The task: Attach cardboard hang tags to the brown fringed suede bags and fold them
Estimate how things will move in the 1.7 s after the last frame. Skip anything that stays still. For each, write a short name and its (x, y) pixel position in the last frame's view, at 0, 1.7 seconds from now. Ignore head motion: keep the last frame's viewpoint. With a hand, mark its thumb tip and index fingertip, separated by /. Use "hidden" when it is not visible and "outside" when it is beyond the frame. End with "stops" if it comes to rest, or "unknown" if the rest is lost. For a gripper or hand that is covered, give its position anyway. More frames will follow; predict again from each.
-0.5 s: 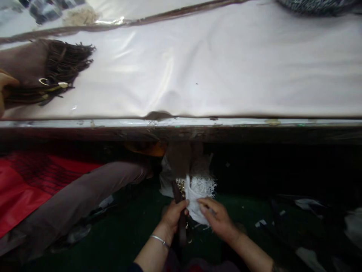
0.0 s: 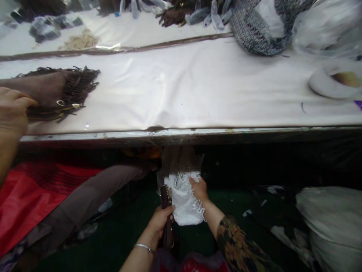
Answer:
white fringed cloth: (186, 198) (206, 183)
right hand: (189, 177)/(189, 178) (234, 177)/(224, 171)

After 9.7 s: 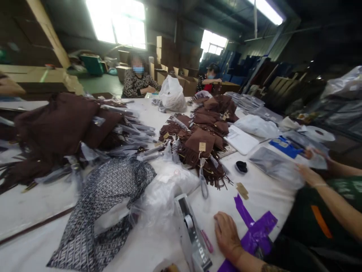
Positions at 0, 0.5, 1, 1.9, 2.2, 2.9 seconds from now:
small white bowl with brown residue: hidden outside outside outside (137, 265) (128, 271)
right hand: (219, 227)/(215, 219) (221, 238)/(213, 226) (226, 243)/(220, 240) outside/(201, 236) outside/(200, 252) outside/(200, 247)

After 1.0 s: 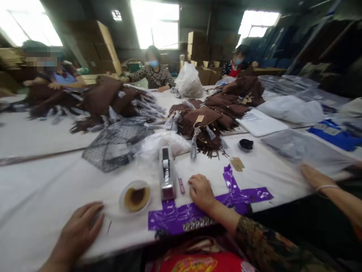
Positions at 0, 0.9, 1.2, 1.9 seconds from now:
small white bowl with brown residue: (135, 197) (144, 194) (125, 180) (120, 182)
right hand: (194, 189)/(189, 186) (161, 197)/(169, 173) (162, 198)/(164, 181) (164, 196)/(166, 179)

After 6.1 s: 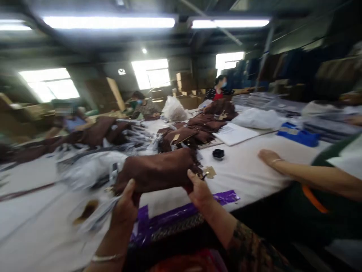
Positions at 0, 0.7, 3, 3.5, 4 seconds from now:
brown fringed suede bag: (157, 171) (164, 197) (153, 205) (162, 193) (162, 192)
left hand: (136, 182)/(132, 177) (115, 222)/(119, 216) outside/(116, 266) (127, 225)/(128, 230) (128, 223)/(128, 218)
right hand: (187, 172)/(188, 166) (189, 201)/(192, 194) (127, 264)/(118, 254) (181, 186)/(182, 194) unknown

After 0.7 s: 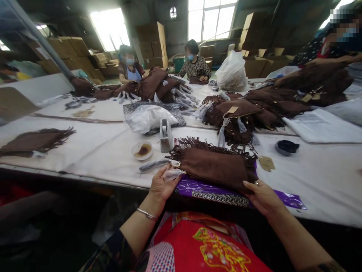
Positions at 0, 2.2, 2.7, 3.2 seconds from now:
brown fringed suede bag: (215, 166) (207, 169) (210, 161) (212, 160)
left hand: (169, 167)/(171, 163) (165, 206)/(174, 201) (175, 173)/(175, 177) (178, 173)/(176, 168)
right hand: (241, 182)/(244, 176) (178, 201)/(171, 191) (238, 164)/(235, 171) unknown

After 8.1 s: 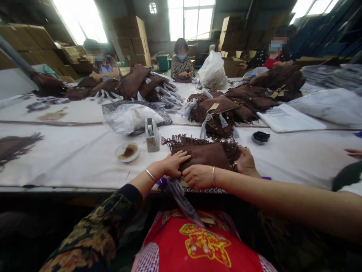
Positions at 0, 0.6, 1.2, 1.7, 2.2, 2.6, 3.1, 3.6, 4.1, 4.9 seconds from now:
brown fringed suede bag: (205, 157) (206, 153) (196, 157) (198, 159) (199, 159) (199, 157) (199, 154) (202, 155) (200, 159) (192, 158)
left hand: (182, 174)/(191, 158) (182, 165)/(184, 163) (181, 164)/(183, 161) (171, 145)/(170, 151) (180, 139)/(184, 147) (183, 133)/(187, 140) (192, 129)/(196, 134) (199, 166)/(209, 151) (192, 177)/(200, 166) (170, 141)/(169, 142)
right hand: (189, 187)/(193, 184) (191, 160)/(194, 161) (186, 200)/(193, 197) unknown

